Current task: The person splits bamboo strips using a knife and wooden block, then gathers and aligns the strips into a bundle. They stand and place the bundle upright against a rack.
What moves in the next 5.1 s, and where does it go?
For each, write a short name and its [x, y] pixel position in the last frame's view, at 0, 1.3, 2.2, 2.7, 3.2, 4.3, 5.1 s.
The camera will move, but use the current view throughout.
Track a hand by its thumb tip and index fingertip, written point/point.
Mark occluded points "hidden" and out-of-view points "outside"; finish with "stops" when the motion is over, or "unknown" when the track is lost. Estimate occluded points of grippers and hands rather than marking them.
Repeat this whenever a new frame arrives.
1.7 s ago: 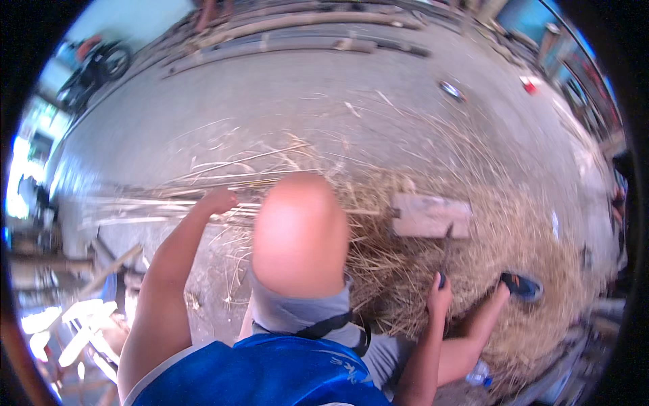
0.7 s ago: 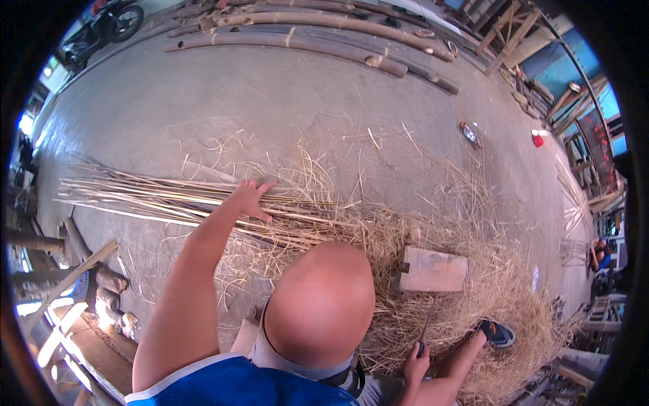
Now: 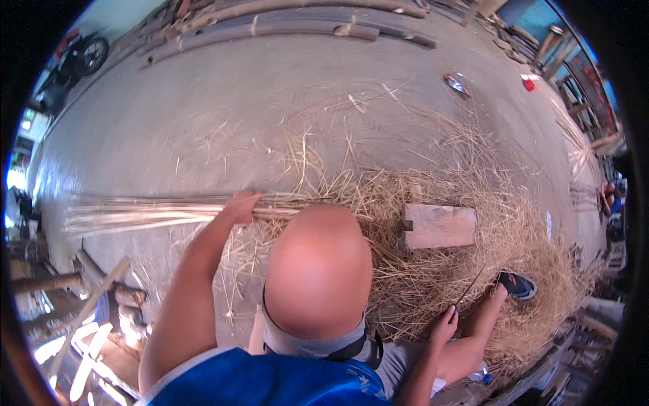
bundle of bamboo strips: [218, 211] [251, 145] [499, 187] [494, 228] [500, 225] [491, 227] [489, 226]
knife: [462, 299] [435, 261] [447, 277] stops
left hand: [256, 222]/[262, 197] [261, 160]/[265, 132] [533, 208]/[531, 172] [411, 255]/[430, 203] [425, 241]/[440, 202] [413, 241]/[428, 209] [412, 232]/[438, 201]
right hand: [452, 307]/[448, 308] [415, 274]/[429, 270] [425, 165]/[433, 148] [554, 236]/[546, 217] [519, 259]/[510, 225] [525, 244]/[513, 214] [533, 243]/[528, 217]

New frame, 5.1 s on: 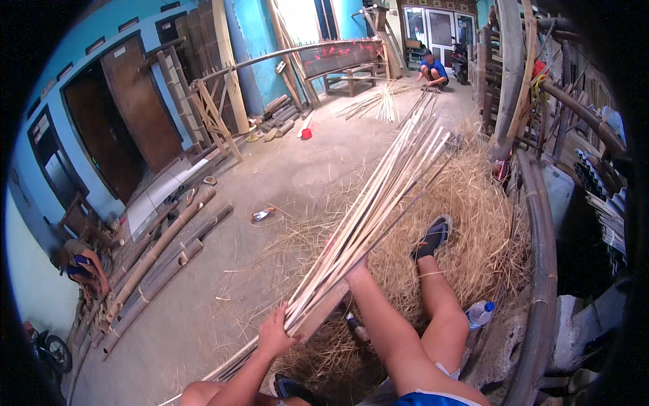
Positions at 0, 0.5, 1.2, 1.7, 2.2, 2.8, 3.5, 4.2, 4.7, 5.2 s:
bundle of bamboo strips: [324, 272] [329, 267] [301, 268] [319, 272] [308, 276] [306, 275] [290, 283] [265, 279] [266, 284] [279, 287]
left hand: [295, 333]/[283, 304] [292, 330]/[284, 298] [273, 318]/[271, 297] [287, 325]/[276, 298] [280, 328]/[269, 305] [280, 324]/[270, 302] [265, 318]/[256, 304] [258, 308]/[251, 291] [260, 315]/[255, 302] [262, 321]/[254, 307]
right hand: [365, 229]/[340, 228] [366, 227]/[339, 225] [366, 237]/[336, 234] [370, 217]/[346, 214] [360, 226]/[336, 223] [364, 221]/[340, 218] [383, 219]/[356, 220] [383, 272]/[375, 273] [392, 270]/[384, 272] [380, 199]/[390, 191]

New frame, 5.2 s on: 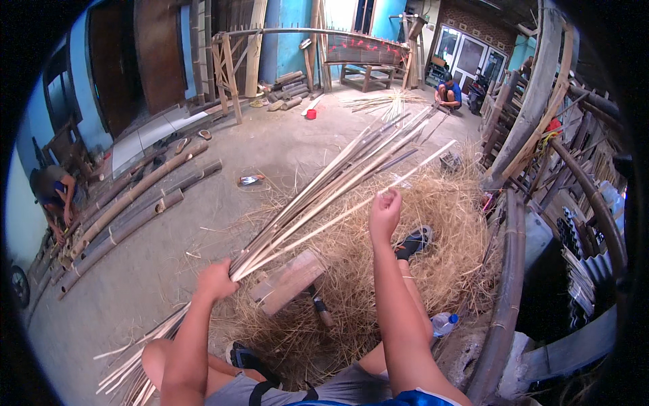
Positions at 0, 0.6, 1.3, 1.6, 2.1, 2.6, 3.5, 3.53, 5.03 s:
bundle of bamboo strips: [259, 254] [260, 263] [260, 263] [256, 266] [256, 264] [220, 218] [184, 172] [186, 171] [234, 145]
left hand: [235, 285]/[229, 269] [240, 292]/[236, 273] [240, 293]/[235, 276] [240, 292]/[236, 274] [237, 288]/[234, 272] [204, 249]/[200, 231] [146, 212]/[123, 137] [134, 245]/[115, 167] [159, 326]/[152, 295]
right hand: [378, 193]/[388, 189] [401, 158]/[392, 158] [358, 174]/[364, 174] [359, 163]/[359, 162] [273, 279]/[276, 273] [284, 312]/[278, 283] [152, 179]/[162, 171] [158, 172]/[170, 163] [288, 112]/[240, 96]

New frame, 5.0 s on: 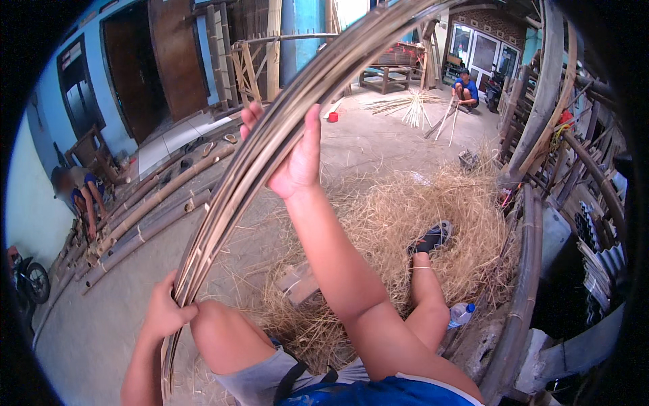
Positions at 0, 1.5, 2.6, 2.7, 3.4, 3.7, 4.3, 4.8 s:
bundle of bamboo strips: [269, 142] [147, 186] [166, 124] [170, 117] [332, 216] [322, 267] [253, 274] [262, 296]
left hand: [192, 304]/[187, 277] [187, 294]/[176, 282] [193, 335]/[185, 326] [193, 336]/[185, 328] [213, 357]/[204, 333] [233, 346]/[227, 326] [228, 333]/[225, 328] [140, 352]/[134, 335]
right hand: [314, 114]/[272, 101] [106, 82]/[114, 73] [130, 146]/[148, 131] [135, 136]/[156, 122] [348, 184]/[343, 185] [348, 245]/[340, 249] [302, 230]/[298, 233] [364, 270]/[356, 275]

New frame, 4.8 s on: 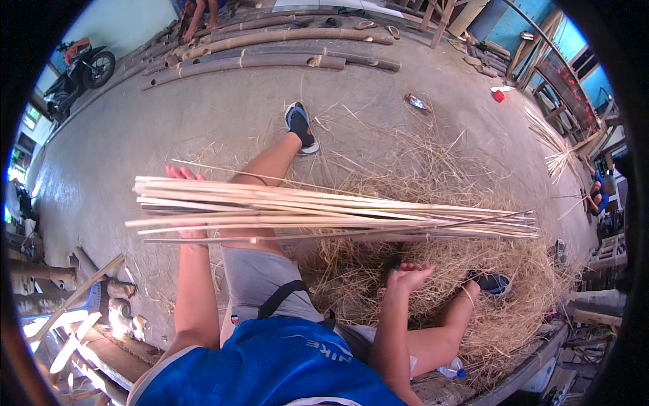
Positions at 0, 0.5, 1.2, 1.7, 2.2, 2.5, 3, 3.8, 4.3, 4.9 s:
bundle of bamboo strips: [340, 215] [330, 237] [320, 230] [320, 238] [318, 235] [316, 233] [313, 232] [307, 232] [310, 234] [319, 234]
left hand: [160, 192]/[163, 172] [170, 219]/[175, 198] [163, 203]/[175, 173] [164, 213]/[171, 186] [153, 214]/[175, 179] [152, 217]/[171, 181] [154, 210]/[176, 177] [162, 218]/[175, 192] [160, 216]/[177, 185] [161, 216]/[178, 186]
right hand: [437, 265]/[425, 259] [328, 179]/[336, 172] [306, 224]/[313, 218] [301, 226]/[312, 216] [287, 250]/[297, 235] [292, 222]/[302, 218] [287, 240]/[295, 229] [293, 214]/[296, 205] [276, 237]/[282, 231] [262, 265]/[272, 261]

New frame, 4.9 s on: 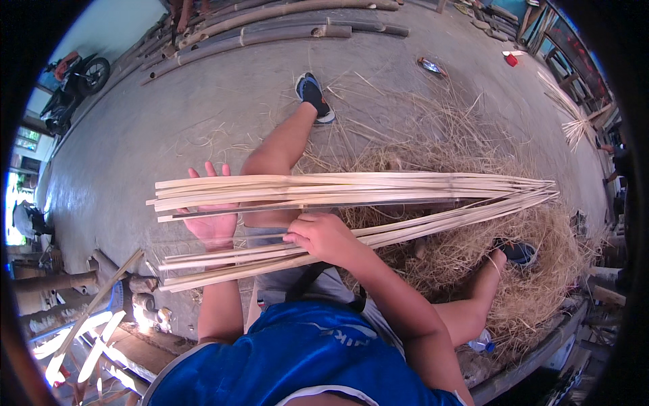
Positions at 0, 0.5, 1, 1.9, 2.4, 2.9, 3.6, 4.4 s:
bundle of bamboo strips: [345, 206] [345, 209] [337, 212] [294, 207] [327, 211] [343, 205] [342, 207] [359, 212]
left hand: [175, 205]/[190, 170] [178, 199]/[190, 172] [177, 198]/[186, 171] [187, 203]/[202, 172] [187, 202]/[198, 176] [185, 198]/[198, 173] [187, 203]/[198, 180] [185, 205]/[200, 184]
right hand: [287, 243]/[297, 239] [301, 211]/[307, 203] [302, 228]/[304, 230] [293, 223]/[299, 199] [304, 205]/[307, 195] [291, 213]/[301, 206] [285, 230]/[293, 229] [281, 259]/[297, 264]

